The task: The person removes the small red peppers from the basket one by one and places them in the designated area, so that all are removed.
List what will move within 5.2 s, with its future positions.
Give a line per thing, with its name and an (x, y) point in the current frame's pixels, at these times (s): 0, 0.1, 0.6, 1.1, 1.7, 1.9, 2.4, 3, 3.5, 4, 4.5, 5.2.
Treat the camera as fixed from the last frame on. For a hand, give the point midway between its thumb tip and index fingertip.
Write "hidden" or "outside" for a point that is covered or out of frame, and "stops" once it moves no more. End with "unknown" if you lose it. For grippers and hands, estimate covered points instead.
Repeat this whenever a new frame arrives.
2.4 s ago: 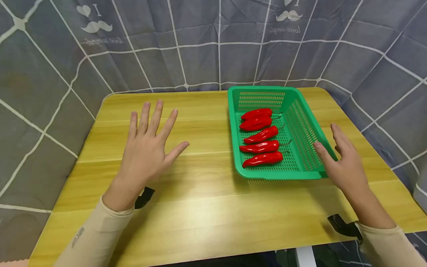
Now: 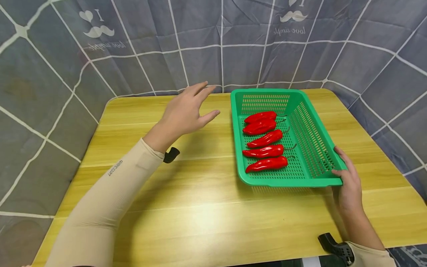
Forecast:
red pepper: (261, 116) (261, 116) (261, 116) (261, 116) (261, 116) (261, 116) (261, 116) (261, 116) (262, 116) (264, 116) (266, 113) (272, 91)
left hand: (215, 99) (219, 98) (235, 97) (252, 97) (259, 106) (261, 106) (259, 109) (252, 115) (249, 120) (251, 118) (253, 114) (262, 98)

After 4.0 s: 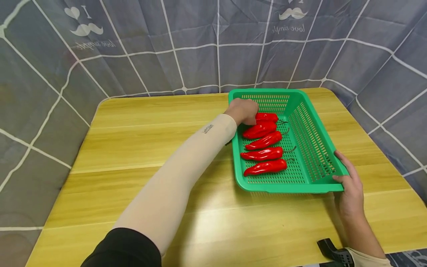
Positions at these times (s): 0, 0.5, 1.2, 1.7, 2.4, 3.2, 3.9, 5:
red pepper: (263, 117) (265, 114) (271, 91) (252, 79) (189, 85) (144, 111) (133, 122) (135, 124)
left hand: (250, 119) (252, 116) (260, 98) (242, 88) (184, 97) (140, 121) (129, 132) (129, 102)

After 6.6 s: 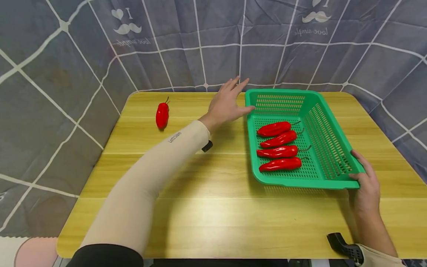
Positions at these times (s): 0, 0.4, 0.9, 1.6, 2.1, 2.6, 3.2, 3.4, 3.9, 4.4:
red pepper: (274, 129) (274, 129) (274, 129) (274, 129) (274, 129) (276, 128) (277, 129) (277, 129) (277, 123) (284, 105)
left hand: (249, 93) (268, 103) (279, 114) (281, 117) (277, 125) (271, 129) (269, 131) (269, 131) (269, 123) (276, 111)

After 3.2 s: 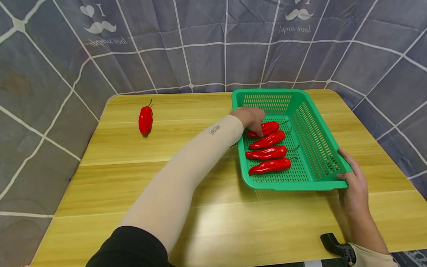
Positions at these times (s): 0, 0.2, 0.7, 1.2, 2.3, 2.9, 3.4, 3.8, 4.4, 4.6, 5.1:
red pepper: (265, 129) (265, 129) (265, 123) (271, 104) (218, 85) (191, 100) (176, 110) (168, 113) (165, 116) stops
left hand: (258, 132) (257, 132) (257, 123) (263, 111) (215, 91) (188, 103) (174, 115) (166, 118) (162, 123) stops

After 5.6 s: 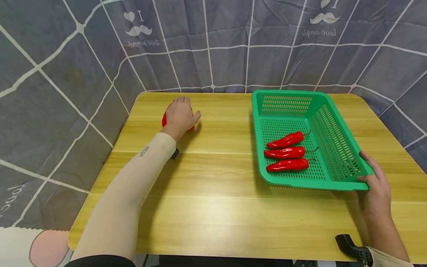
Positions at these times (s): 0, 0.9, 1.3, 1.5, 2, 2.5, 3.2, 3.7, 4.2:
left hand: (191, 107) (213, 102) (227, 101) (235, 101) (255, 102) (273, 111) (284, 123) (278, 134) (275, 140)

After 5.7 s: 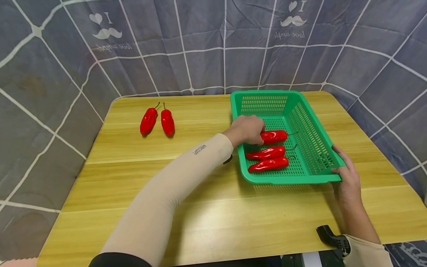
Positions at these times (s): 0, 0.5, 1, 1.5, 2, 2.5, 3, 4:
red pepper: (270, 137) (277, 116) (265, 93) (232, 88) (204, 100) (187, 117) (189, 119) (188, 130)
left hand: (256, 139) (267, 121) (256, 103) (226, 98) (201, 108) (185, 126) (184, 127) (203, 99)

